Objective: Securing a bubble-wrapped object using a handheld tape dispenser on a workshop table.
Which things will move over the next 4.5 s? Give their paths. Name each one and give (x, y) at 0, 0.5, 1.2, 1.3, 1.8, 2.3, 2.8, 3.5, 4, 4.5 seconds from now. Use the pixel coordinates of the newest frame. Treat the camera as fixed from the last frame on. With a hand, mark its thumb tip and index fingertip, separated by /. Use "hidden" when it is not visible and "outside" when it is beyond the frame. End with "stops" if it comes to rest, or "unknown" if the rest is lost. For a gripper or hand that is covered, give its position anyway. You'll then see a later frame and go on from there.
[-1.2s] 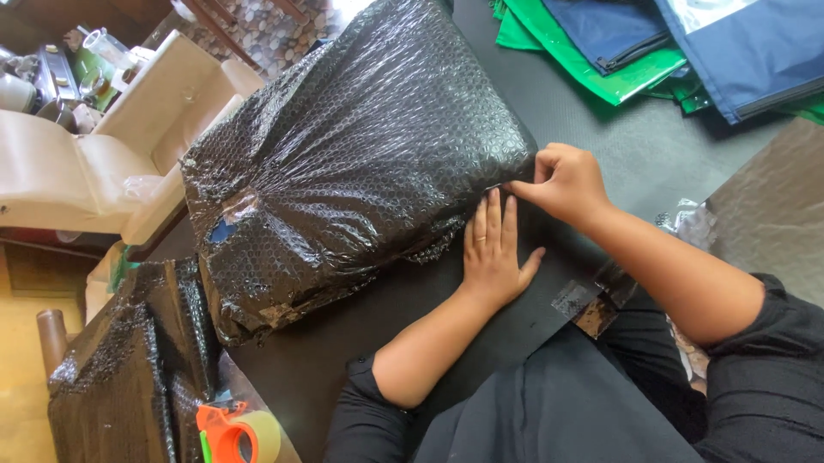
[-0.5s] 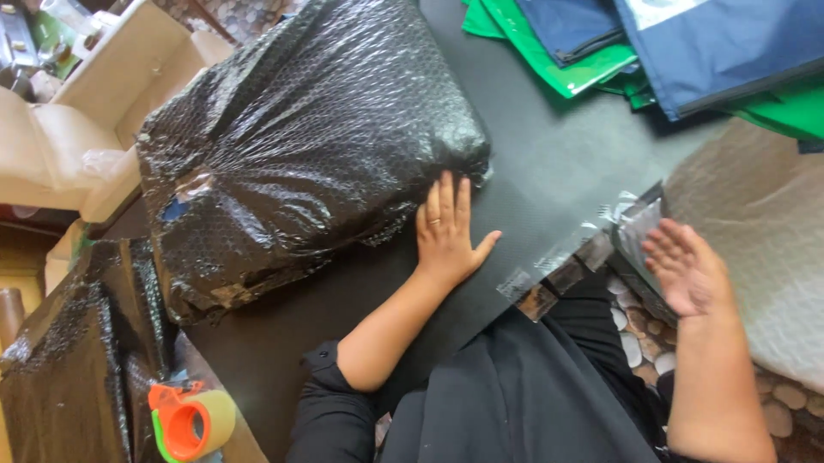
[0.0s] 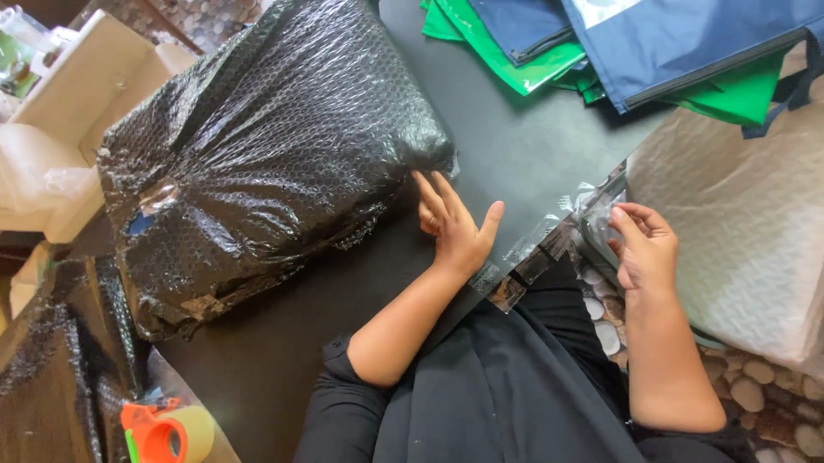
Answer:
strip of clear tape: (600, 212) (560, 211) (372, 184) (366, 184) (354, 183) (359, 160) (377, 154) hidden hidden hidden
left hand: (499, 204)/(436, 175) (501, 209)/(437, 173) (495, 212)/(461, 183) (496, 213)/(467, 187) (484, 204)/(458, 189) (481, 225)/(440, 180) (487, 224)/(444, 175) (365, 240)/(364, 230) (346, 238)/(360, 237) (352, 235)/(344, 238)
right hand: (614, 209)/(623, 208) (586, 195)/(587, 201) (399, 190)/(389, 182) (391, 183)/(388, 182) (378, 175)/(375, 173) (393, 165)/(379, 143) (399, 167)/(388, 135) (535, 109)/(514, 100) (554, 105)/(535, 90) (553, 104)/(537, 91)

